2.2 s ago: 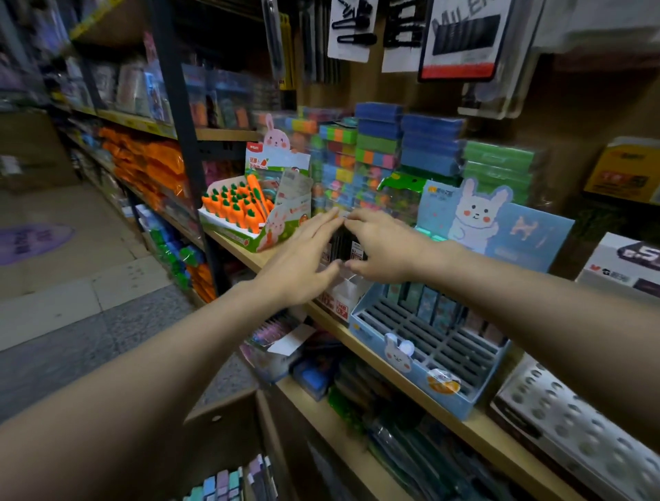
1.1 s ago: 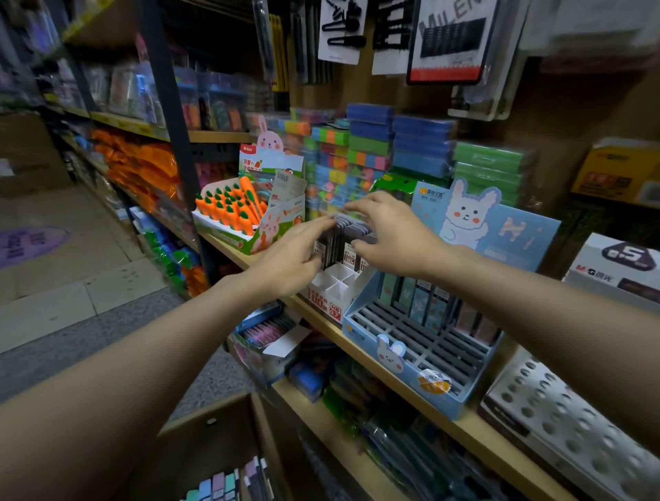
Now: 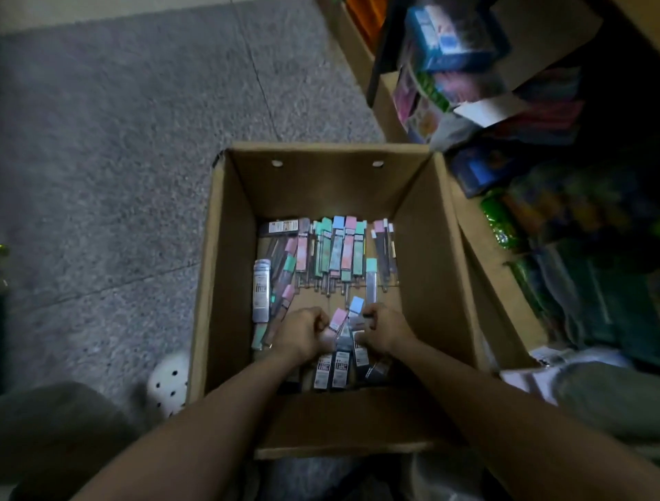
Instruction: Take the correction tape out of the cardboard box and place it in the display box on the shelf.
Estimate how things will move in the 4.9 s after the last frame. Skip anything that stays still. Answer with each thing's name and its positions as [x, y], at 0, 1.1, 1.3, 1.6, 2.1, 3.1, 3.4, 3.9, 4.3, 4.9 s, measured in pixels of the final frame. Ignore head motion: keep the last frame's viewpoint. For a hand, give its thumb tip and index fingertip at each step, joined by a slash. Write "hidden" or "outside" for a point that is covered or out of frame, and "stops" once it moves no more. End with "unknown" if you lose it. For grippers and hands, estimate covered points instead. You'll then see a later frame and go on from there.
grey case with white label: hidden [308, 317] [313, 314] [315, 274] [391, 163] outside outside outside outside outside
blue-capped slim case: [351, 323] [348, 326] [348, 316] [369, 280] [493, 187] hidden hidden outside hidden hidden
left hand: [334, 347]/[328, 326] [316, 308]/[309, 287] [319, 302]/[308, 279] [328, 263]/[322, 237] [429, 140]/[454, 97] outside outside outside outside outside
right hand: [357, 336]/[362, 316] [345, 323]/[356, 300] [347, 309]/[357, 291] [375, 268]/[382, 260] [513, 147]/[543, 120] unknown

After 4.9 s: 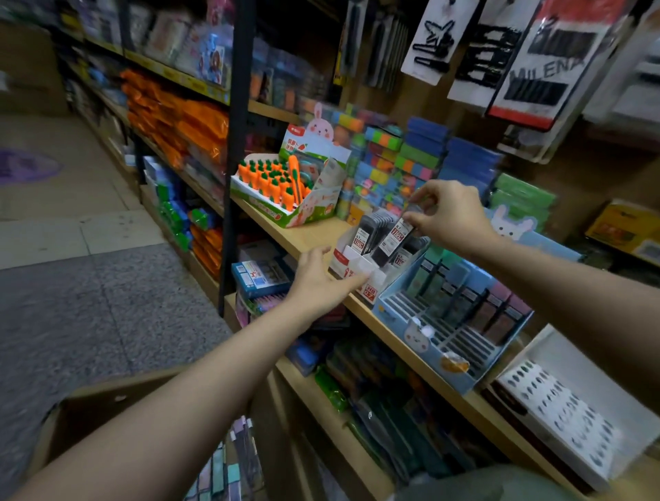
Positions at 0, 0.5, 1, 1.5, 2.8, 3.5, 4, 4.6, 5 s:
pink-capped slim case: outside outside outside outside [168, 500] [232, 345] [280, 290] [290, 286] [301, 292]
grey case with white label: outside outside outside outside [218, 447] [304, 361] [389, 269] [381, 232] [375, 246]
left hand: [368, 271]/[330, 244] [375, 254]/[342, 231] [285, 335]/[285, 312] outside [171, 476]/[168, 464] [243, 339]/[252, 284] [287, 278]/[294, 264] [297, 282]/[304, 265] [308, 290]/[313, 277]
right hand: [402, 214]/[411, 202] [386, 228]/[392, 217] [376, 249]/[364, 247] outside [215, 458]/[215, 430] [290, 365]/[309, 290] [391, 251]/[408, 227] [391, 222]/[407, 209] [384, 242]/[396, 230]

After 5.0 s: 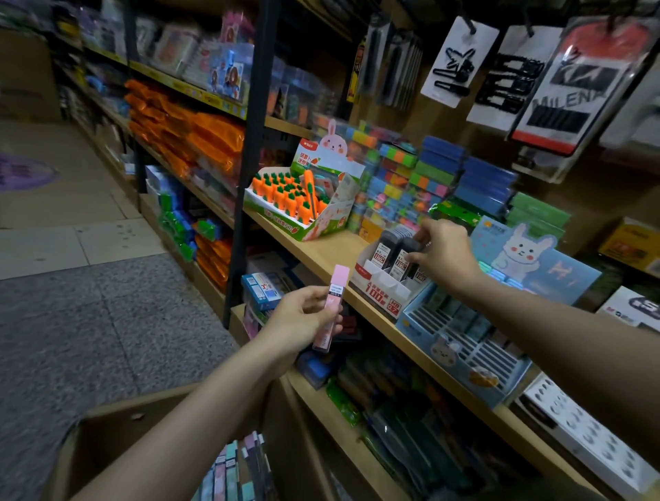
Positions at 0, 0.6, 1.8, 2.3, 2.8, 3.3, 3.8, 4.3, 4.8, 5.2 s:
pink-capped slim case: [331, 308] [365, 317] [523, 318] [517, 323] [524, 326] stops
green-capped slim case: outside outside outside outside outside outside outside outside [241, 467] [304, 424]
green-capped slim case: outside outside outside outside outside outside outside outside [199, 470] [220, 393]
pink-capped slim case: outside outside outside outside outside outside outside [154, 495] [199, 453] [229, 369]
left hand: [337, 305]/[340, 292] [368, 315]/[377, 307] [465, 400]/[478, 352] [469, 407]/[485, 356] [298, 422]/[302, 411] outside outside outside/[148, 494] [205, 444]/[201, 443] [243, 368]/[240, 372]
right hand: [406, 257]/[419, 246] [381, 292]/[387, 278] [535, 295]/[540, 292] [523, 310]/[528, 310] [391, 362]/[397, 331] [239, 488]/[243, 476] outside/[256, 490] outside/[256, 489] [235, 479]/[249, 438] [288, 427]/[302, 357]

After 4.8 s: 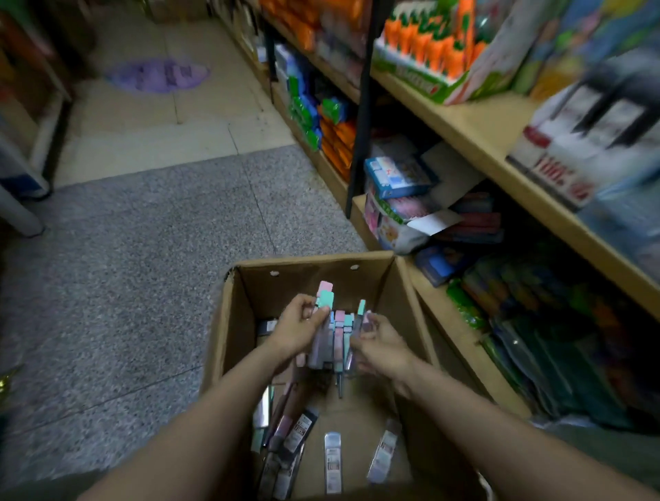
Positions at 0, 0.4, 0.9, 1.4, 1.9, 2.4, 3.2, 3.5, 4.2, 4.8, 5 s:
green-capped slim case: [356, 333] [423, 296] [553, 291] outside outside outside outside outside hidden hidden hidden
green-capped slim case: [321, 326] [340, 266] [445, 266] [516, 232] [510, 221] [486, 236] [501, 226] [516, 224] outside outside outside
pink-capped slim case: [321, 313] [348, 242] [451, 252] [522, 198] [486, 207] [471, 214] [482, 208] [499, 207] [498, 221] [492, 220] [486, 224]
left hand: [325, 306]/[322, 305] [361, 239]/[358, 243] [472, 223]/[479, 243] [551, 201]/[561, 190] [553, 208]/[546, 203] [528, 219]/[519, 217] [522, 216]/[529, 207] [538, 217]/[548, 210] [540, 206]/[557, 211] [516, 197]/[531, 200] [509, 206]/[522, 202]
right hand: [350, 340]/[363, 313] [407, 302]/[431, 235] [544, 288]/[565, 233] outside outside outside outside outside outside outside outside

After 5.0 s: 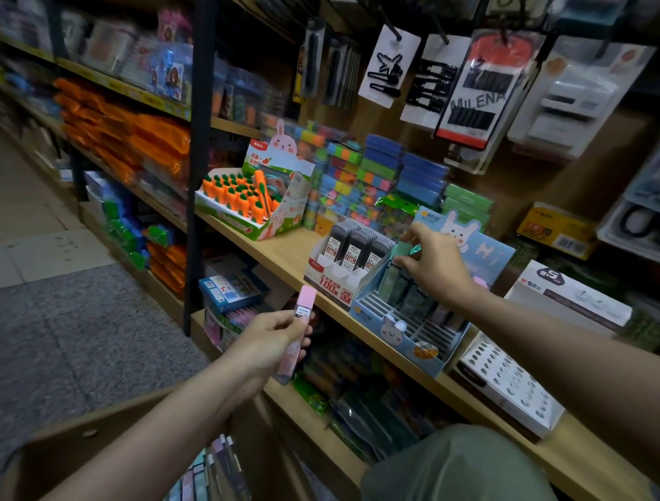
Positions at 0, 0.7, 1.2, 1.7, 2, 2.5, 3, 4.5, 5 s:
pink-capped slim case: [295, 332] [320, 328] [455, 290] [476, 303] [469, 305] stops
pink-capped slim case: hidden hidden hidden hidden hidden hidden hidden [188, 481] [202, 480]
left hand: [305, 318]/[313, 313] [328, 322]/[331, 304] [413, 303]/[411, 277] [419, 300]/[436, 261] [420, 307]/[440, 267] [407, 360]/[415, 318] [200, 451]/[200, 435] outside outside
right hand: [394, 257]/[401, 241] [393, 240]/[395, 231] [463, 269]/[471, 259] [480, 286]/[485, 278] [473, 294]/[474, 283] [478, 301]/[479, 289] [271, 417]/[262, 396] [199, 489]/[207, 477] [197, 488]/[206, 472]

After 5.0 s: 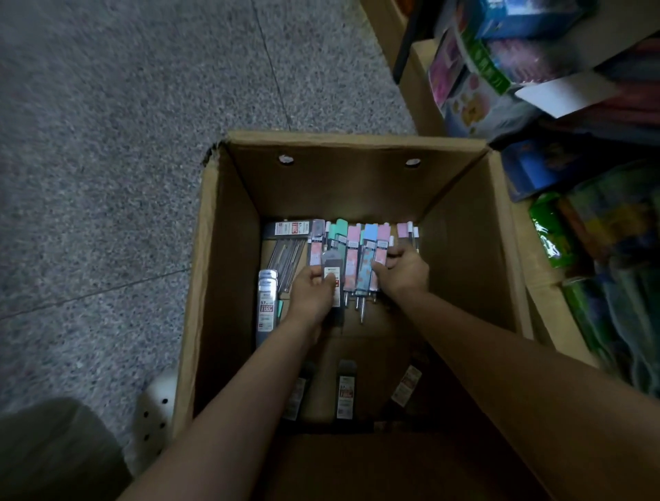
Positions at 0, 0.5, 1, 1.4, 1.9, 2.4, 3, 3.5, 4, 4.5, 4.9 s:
grey case with white label: [332, 286] [370, 236] hidden hidden hidden hidden hidden hidden hidden hidden hidden
pink-capped slim case: [379, 258] [411, 238] hidden hidden hidden hidden hidden hidden hidden hidden hidden
left hand: [330, 275]/[333, 271] [369, 219]/[367, 213] outside unknown
right hand: [373, 263]/[385, 254] [407, 254]/[415, 241] unknown

